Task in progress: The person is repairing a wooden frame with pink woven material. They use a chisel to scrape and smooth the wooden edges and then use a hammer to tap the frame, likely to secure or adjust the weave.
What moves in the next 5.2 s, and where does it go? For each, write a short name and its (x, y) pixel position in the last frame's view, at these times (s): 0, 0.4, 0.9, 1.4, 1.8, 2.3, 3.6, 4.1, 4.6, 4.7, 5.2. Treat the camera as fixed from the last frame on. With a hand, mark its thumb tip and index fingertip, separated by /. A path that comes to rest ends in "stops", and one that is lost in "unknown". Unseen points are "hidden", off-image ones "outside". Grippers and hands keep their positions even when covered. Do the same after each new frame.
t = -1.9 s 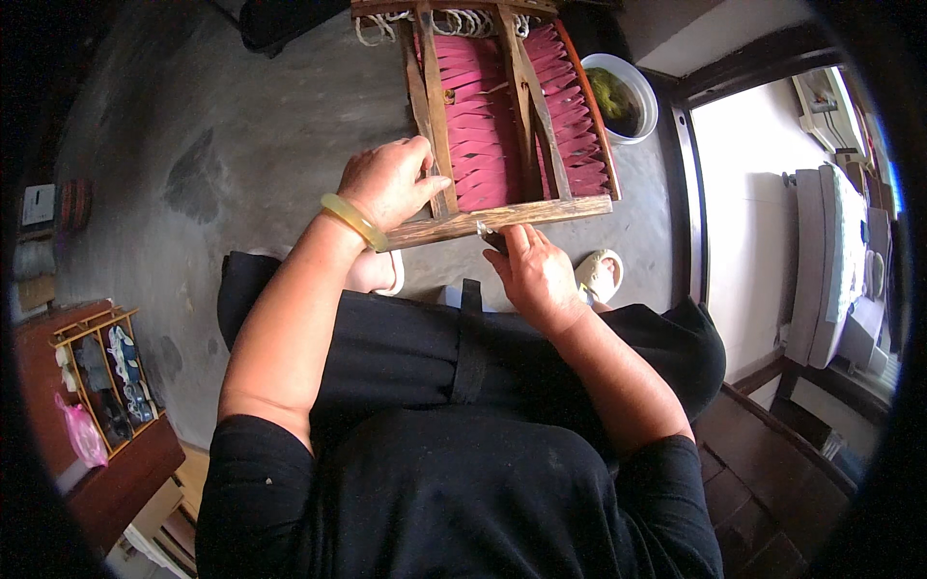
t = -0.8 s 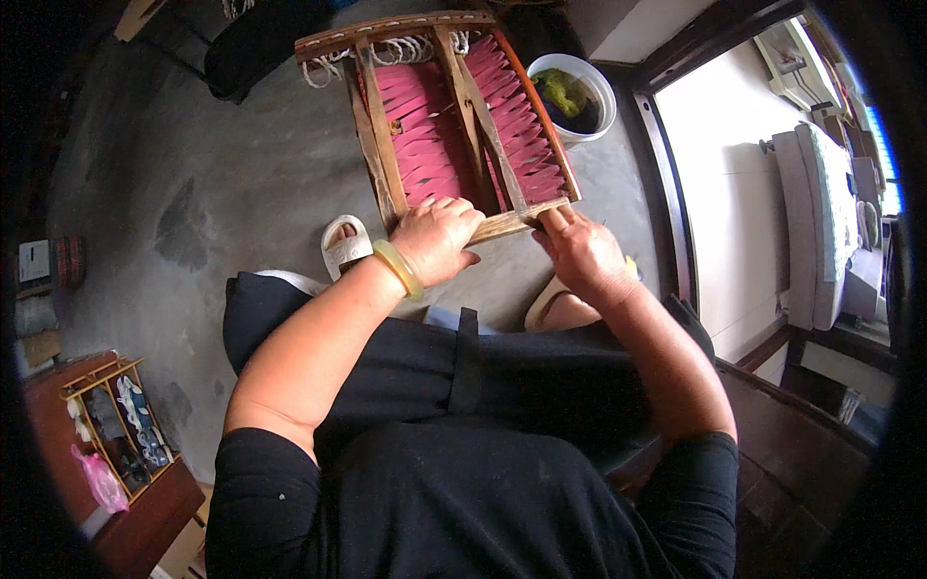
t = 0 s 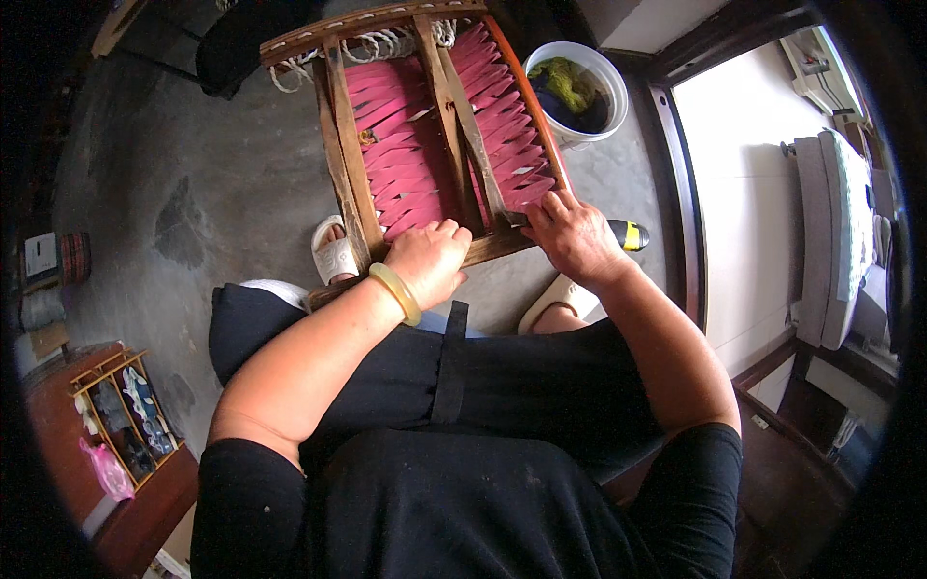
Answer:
black and yellow utility knife: (577, 227) (575, 223) (572, 221) (575, 223) (566, 214) (564, 192) (573, 211) (567, 211) (560, 189) (559, 192) (564, 203)
right hand: (528, 230)/(539, 218) (526, 230)/(532, 214) (527, 227)/(530, 213) (528, 218)/(531, 206) (529, 211)/(528, 195) (521, 198)/(519, 188) (534, 219)/(531, 209) (528, 222)/(521, 209) (516, 191)/(515, 182) (515, 196)/(516, 186) (519, 208)/(522, 199)

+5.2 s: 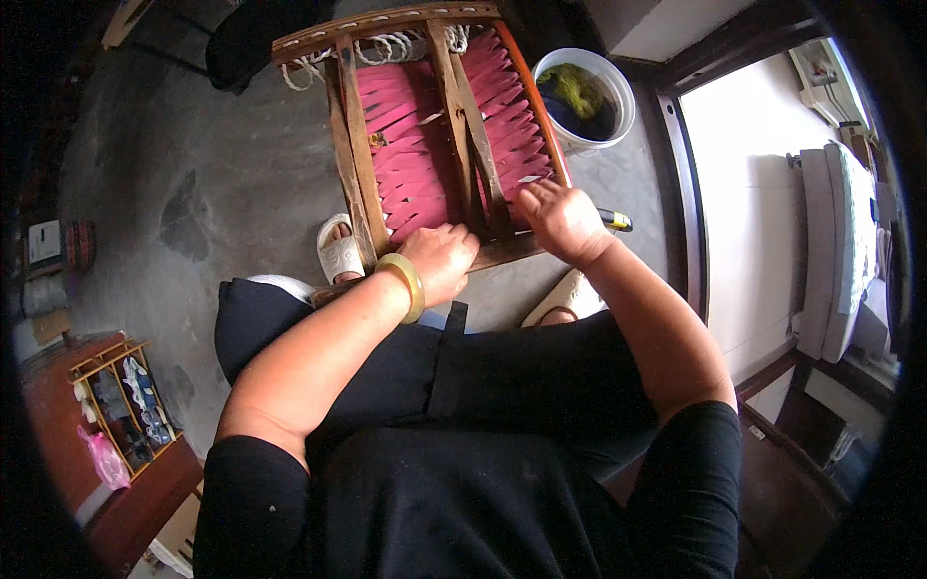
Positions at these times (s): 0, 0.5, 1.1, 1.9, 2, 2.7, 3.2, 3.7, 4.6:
black and yellow utility knife: (569, 211) (554, 147) (556, 152) (551, 151) (555, 167) (555, 161) (558, 150) (563, 186) (559, 141)
right hand: (525, 215)/(528, 207) (505, 148)/(502, 139) (508, 160)/(505, 149) (503, 160)/(499, 149) (505, 176)/(502, 165) (505, 169)/(501, 157) (506, 152)/(508, 143) (514, 196)/(510, 185) (509, 150)/(505, 138)

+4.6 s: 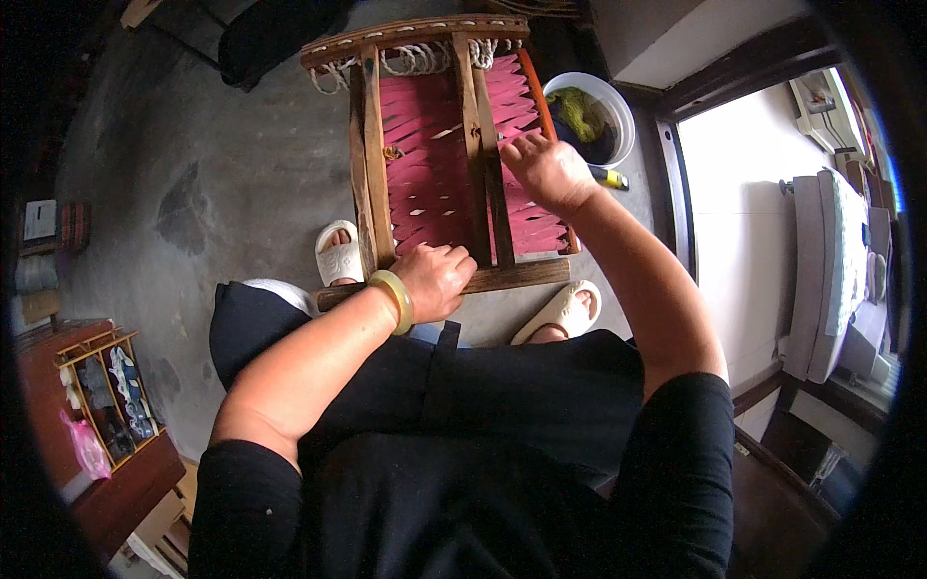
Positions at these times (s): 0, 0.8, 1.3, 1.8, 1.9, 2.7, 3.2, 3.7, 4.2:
wooden folding stool with pink woven seat: (448, 149) (447, 153) (447, 152) (455, 150) (458, 149) (460, 173) stops
black and yellow utility knife: (565, 165) (573, 241) (571, 220) (574, 309) (573, 322) (538, 337) (583, 323) (539, 333) (525, 334)
left hand: (456, 295)/(462, 273) (457, 292)/(462, 275) (456, 295)/(460, 273) (463, 287)/(463, 266) (468, 291)/(465, 265) (468, 275)/(473, 247) (466, 251)/(470, 229) (427, 213)/(433, 197) (396, 202)/(399, 190)
right hand: (517, 171)/(514, 159) (528, 252)/(528, 242) (522, 228)/(520, 215) (563, 285)/(567, 288) (565, 291)/(563, 299) (532, 300)/(528, 299) (581, 281)/(571, 273) (544, 292)/(536, 279) (522, 296)/(512, 283)

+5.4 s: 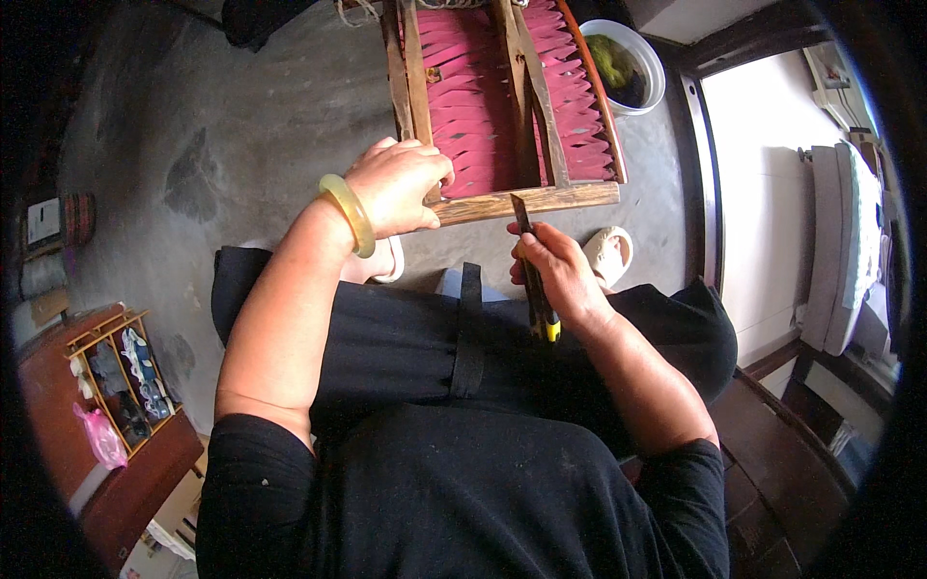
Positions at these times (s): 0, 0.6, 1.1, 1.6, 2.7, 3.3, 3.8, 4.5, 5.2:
black and yellow utility knife: (535, 271) (502, 267) (506, 260) (500, 267) (518, 262) (562, 259) (561, 262) (573, 265) (616, 244)
left hand: (430, 219)/(441, 183) (430, 220)/(442, 186) (433, 219)/(439, 195) (434, 226)/(437, 198) (439, 227)/(437, 199) (452, 222)/(450, 197) (479, 224)/(474, 196) stops
right hand: (522, 237)/(508, 234) (472, 262)/(485, 233) (476, 252)/(489, 225) (471, 260)/(486, 234) (491, 252)/(509, 234) (537, 239)/(551, 227) (542, 245)/(555, 242) (556, 243)/(570, 245) (582, 231)/(583, 214)

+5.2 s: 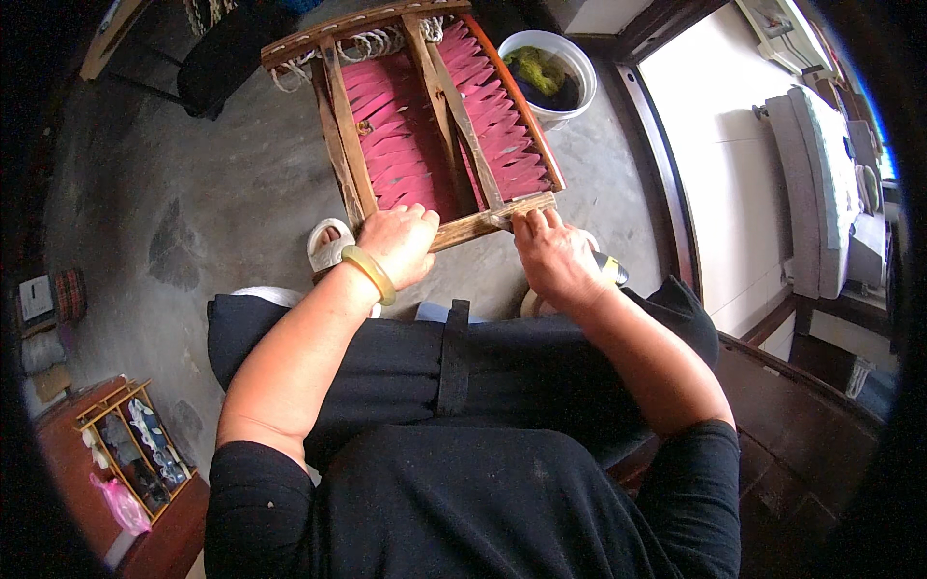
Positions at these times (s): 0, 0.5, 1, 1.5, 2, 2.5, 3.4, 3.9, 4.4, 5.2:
black and yellow utility knife: (562, 249) (543, 258) (545, 255) (545, 248) (546, 249) (544, 244) (547, 254) (547, 255) (549, 253) (543, 241)
right hand: (526, 244)/(525, 228) (522, 251)/(518, 212) (523, 246)/(520, 207) (523, 237)/(522, 204) (519, 234)/(521, 207) (514, 230)/(519, 205) (515, 236)/(520, 218) (513, 240)/(520, 221) (512, 238)/(519, 223) (506, 227)/(513, 202)

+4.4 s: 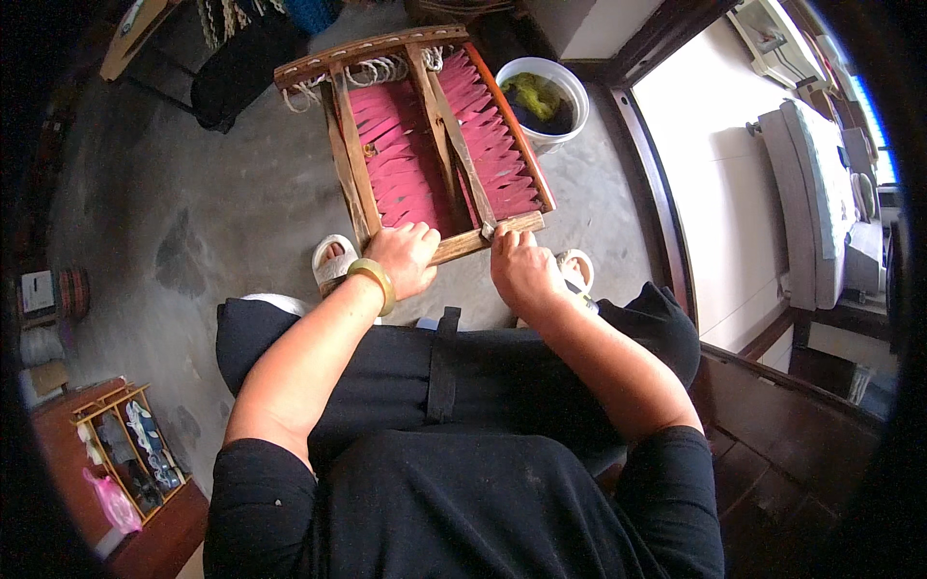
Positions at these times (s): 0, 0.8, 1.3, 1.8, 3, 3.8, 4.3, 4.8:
black and yellow utility knife: (539, 268) (533, 257) (525, 216) (507, 195) (490, 180) (508, 228) hidden hidden
right hand: (504, 254)/(511, 241) (499, 244)/(505, 221) (490, 194)/(495, 180) (469, 173)/(472, 158) (458, 159)/(472, 161) (488, 217)/(481, 189) (490, 271)/(480, 229) (476, 298)/(451, 259)

